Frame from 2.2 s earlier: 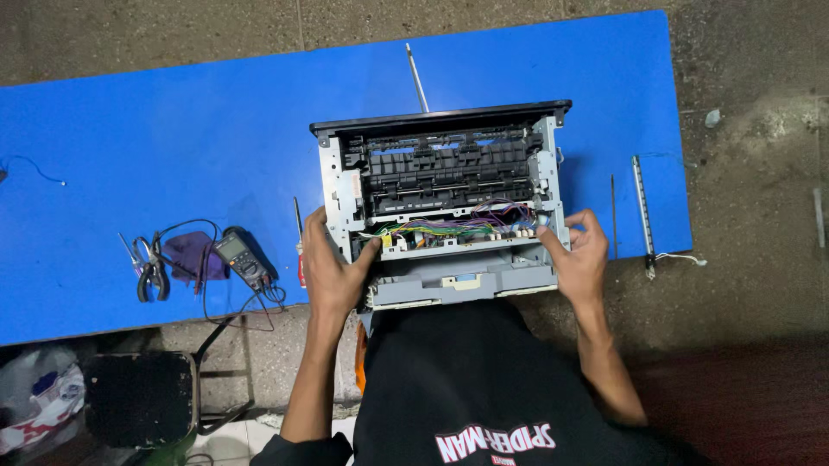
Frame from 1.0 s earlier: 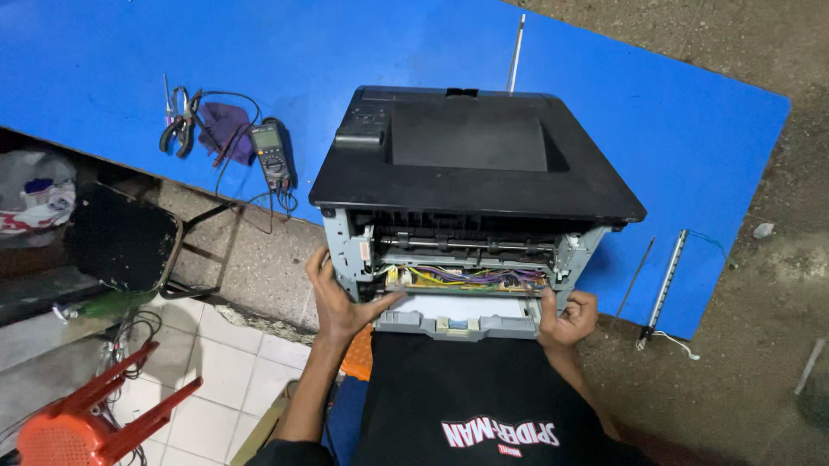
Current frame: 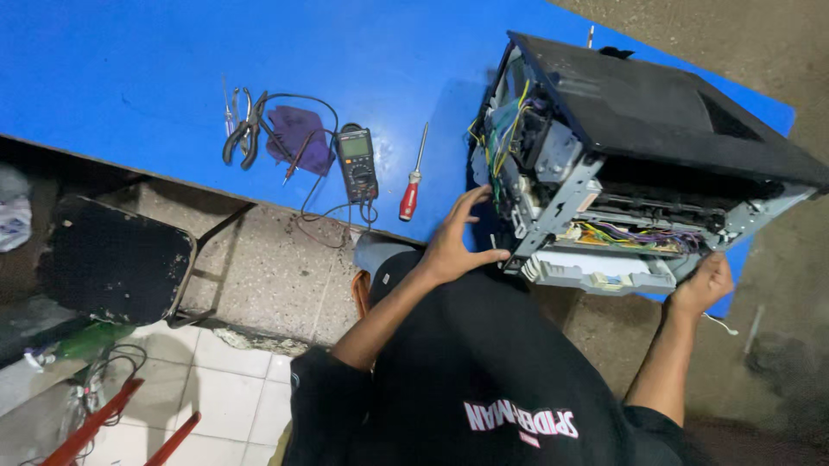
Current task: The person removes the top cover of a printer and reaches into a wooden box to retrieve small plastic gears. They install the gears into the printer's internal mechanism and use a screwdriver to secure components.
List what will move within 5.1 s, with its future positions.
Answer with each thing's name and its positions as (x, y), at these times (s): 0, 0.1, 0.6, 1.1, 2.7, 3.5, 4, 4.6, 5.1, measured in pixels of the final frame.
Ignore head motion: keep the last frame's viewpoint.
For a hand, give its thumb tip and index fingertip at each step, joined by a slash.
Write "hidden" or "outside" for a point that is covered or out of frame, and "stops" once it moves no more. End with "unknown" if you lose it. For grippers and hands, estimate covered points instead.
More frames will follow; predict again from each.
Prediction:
black laser printer: (635, 162) (632, 165) (592, 154) (583, 158) (551, 303) (539, 303) stops
wooden parts drawer: hidden hidden hidden hidden (482, 299) (492, 319) stops
left hand: (505, 255)/(485, 185) (503, 246)/(492, 181) (549, 222)/(580, 146) (546, 292)/(559, 218) (554, 335)/(559, 316) (459, 347)/(456, 329) (483, 316)/(482, 304) (509, 328)/(513, 324) (445, 296)/(445, 293)
right hand: (720, 249)/(705, 270) (711, 249)/(696, 271) (669, 235)/(655, 221) (645, 199)/(638, 192) (498, 305)/(505, 299) (491, 313)/(496, 306) (528, 300)/(533, 293) (511, 326)/(512, 317) (498, 318)/(496, 309)

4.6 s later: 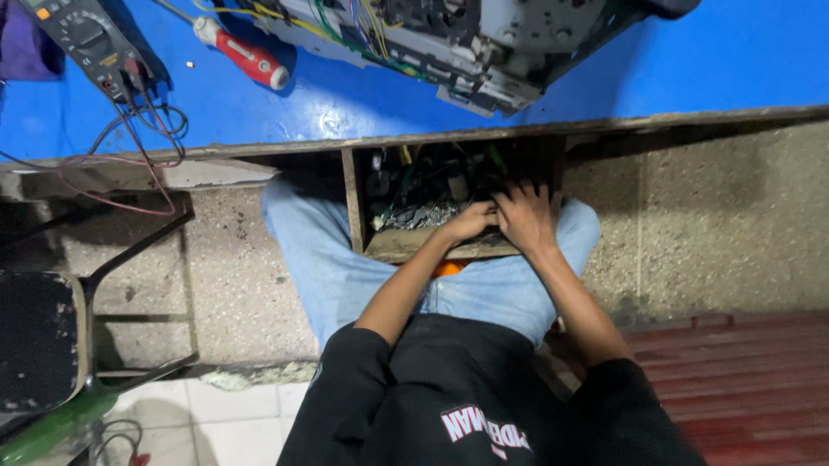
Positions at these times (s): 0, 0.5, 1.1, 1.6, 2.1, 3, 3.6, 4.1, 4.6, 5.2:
small white plastic gear: hidden hidden hidden hidden hidden (431, 256) (334, 256) (339, 258) (328, 269) (353, 255)
cream cylindrical plastic gear: hidden hidden hidden hidden hidden hidden hidden hidden (387, 219) (403, 210)
left hand: (504, 222)/(510, 215) (398, 211)/(399, 207) (418, 215)/(415, 196) (415, 225)/(399, 220) (416, 221)/(407, 215) (435, 272)/(422, 246) (342, 263)/(331, 247) (347, 263)/(337, 248) (336, 273)/(327, 260) (360, 259)/(352, 244)
right hand: (497, 208)/(494, 192) (484, 212)/(478, 202) (449, 195)/(445, 184) (429, 190)/(434, 171) (418, 190)/(426, 170) (435, 259)/(444, 250) (424, 219)/(405, 195) (458, 221)/(461, 210) (414, 223)/(423, 211) (407, 208)/(404, 202)

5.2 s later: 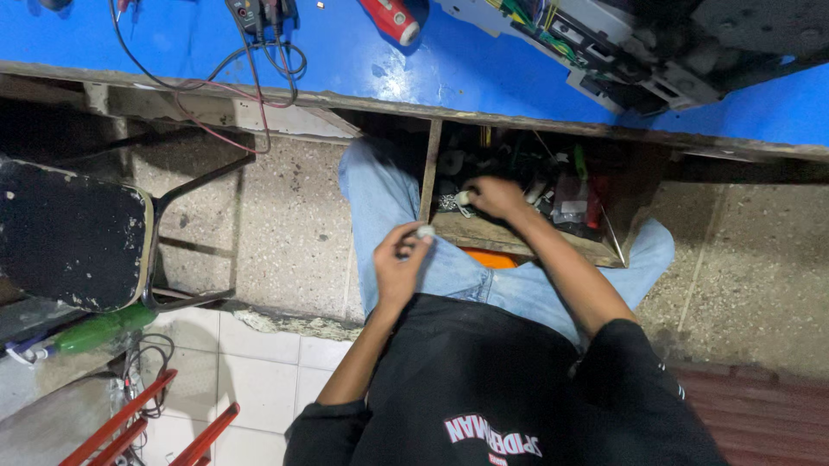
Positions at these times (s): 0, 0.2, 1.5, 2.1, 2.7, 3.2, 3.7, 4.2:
small white plastic gear: (425, 232) hidden hidden (595, 138) (647, 132) (652, 122) hidden hidden
cream cylindrical plastic gear: (464, 197) (513, 176) (684, 261) (725, 123) (703, 148) (700, 129) (754, 71) (771, 48)
left hand: (432, 237)/(425, 221) (448, 217)/(451, 195) (487, 188)/(487, 187) (600, 127)/(623, 136) (666, 138)/(698, 113) (671, 126)/(695, 98) (713, 87)/(729, 44) (729, 71)/(716, 50)
right hand: (470, 196)/(467, 189) (522, 180)/(526, 177) (705, 287)/(701, 240) (723, 138)/(763, 111) (697, 146)/(709, 166) (692, 138)/(737, 133) (757, 94)/(793, 77) (771, 74)/(811, 54)

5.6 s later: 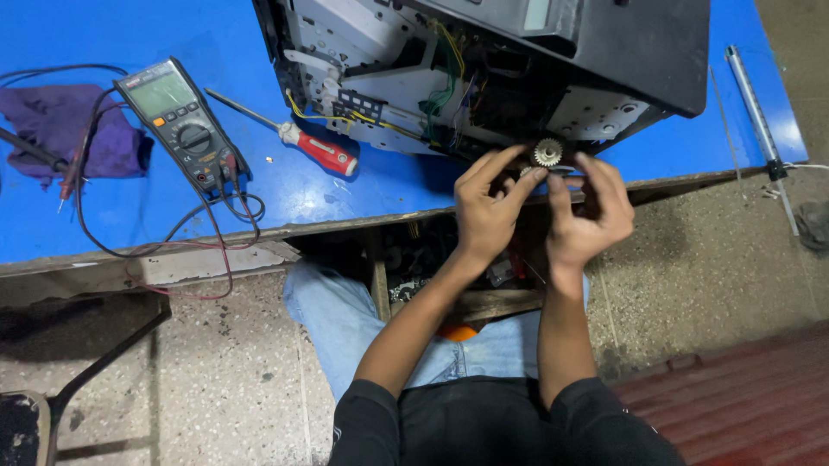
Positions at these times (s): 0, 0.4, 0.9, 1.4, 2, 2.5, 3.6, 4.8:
left hand: (538, 173)/(525, 149) (533, 169)/(522, 143) (533, 169)/(522, 154) (538, 180)/(533, 163) (536, 161)/(529, 147) (533, 166)/(523, 147) (505, 177)/(531, 145) (504, 172)/(527, 141)
right hand: (554, 173)/(578, 157) (548, 160)/(578, 161) (556, 155)/(580, 157) (549, 176)/(574, 173) (550, 160)/(580, 151) (540, 162)/(566, 154) (544, 159)/(569, 154) (541, 154)/(562, 140)

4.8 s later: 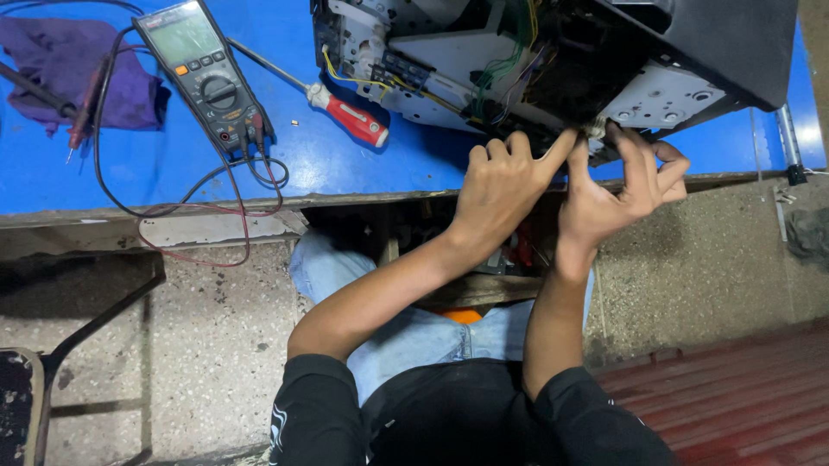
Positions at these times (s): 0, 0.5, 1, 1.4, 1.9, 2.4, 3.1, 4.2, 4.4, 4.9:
cream cylindrical plastic gear: (595, 129) (598, 128) (600, 119) (599, 116) (585, 111) (589, 111) hidden hidden hidden hidden
left hand: (535, 153)/(566, 122) (539, 172)/(566, 133) (551, 188)/(566, 132) (557, 177)/(575, 120) (565, 164)/(566, 123) (561, 126)/(539, 127) (552, 121)/(536, 127) (551, 132)/(535, 138) (544, 133)/(532, 132) (539, 128)/(535, 129)
right hand: (579, 137)/(607, 125) (585, 132)/(607, 132) (599, 132)/(667, 143) (604, 132)/(695, 107) (595, 127)/(687, 97) (591, 127)/(674, 95) (585, 135)/(668, 105) (574, 134)/(628, 105) (573, 134)/(636, 104) (574, 143)/(624, 112)

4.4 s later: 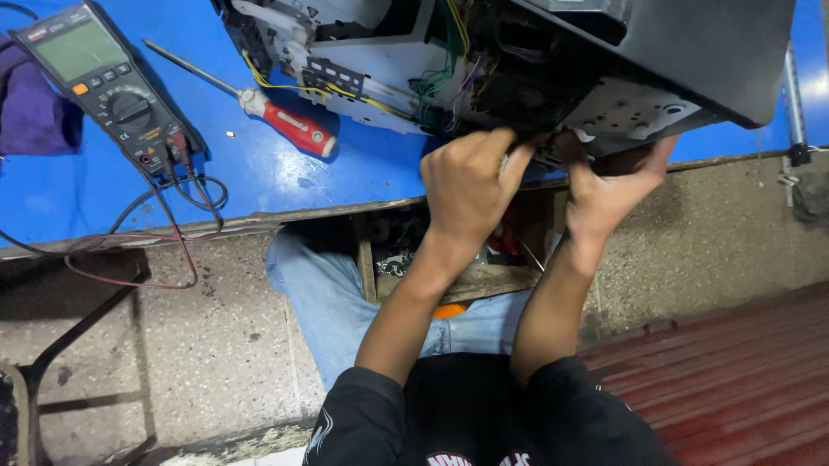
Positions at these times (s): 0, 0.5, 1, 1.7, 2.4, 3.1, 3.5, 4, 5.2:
small white plastic gear: hidden hidden (495, 161) (590, 226) (600, 146) (600, 154) (603, 148) hidden hidden
left hand: (530, 144)/(515, 143) (524, 137)/(520, 139) (526, 143)/(513, 144) (590, 235)/(596, 208) (583, 152)/(581, 146) (582, 163)/(577, 144) (580, 157)/(574, 141) (588, 152)/(587, 140) (598, 159)/(590, 142)
right hand: (569, 139)/(646, 100) (569, 149)/(634, 106) (553, 146)/(645, 111) (590, 237)/(610, 224) (605, 159)/(616, 155) (595, 165)/(613, 171) (602, 161)/(610, 164) (615, 158)/(636, 156) (627, 144)/(652, 148)

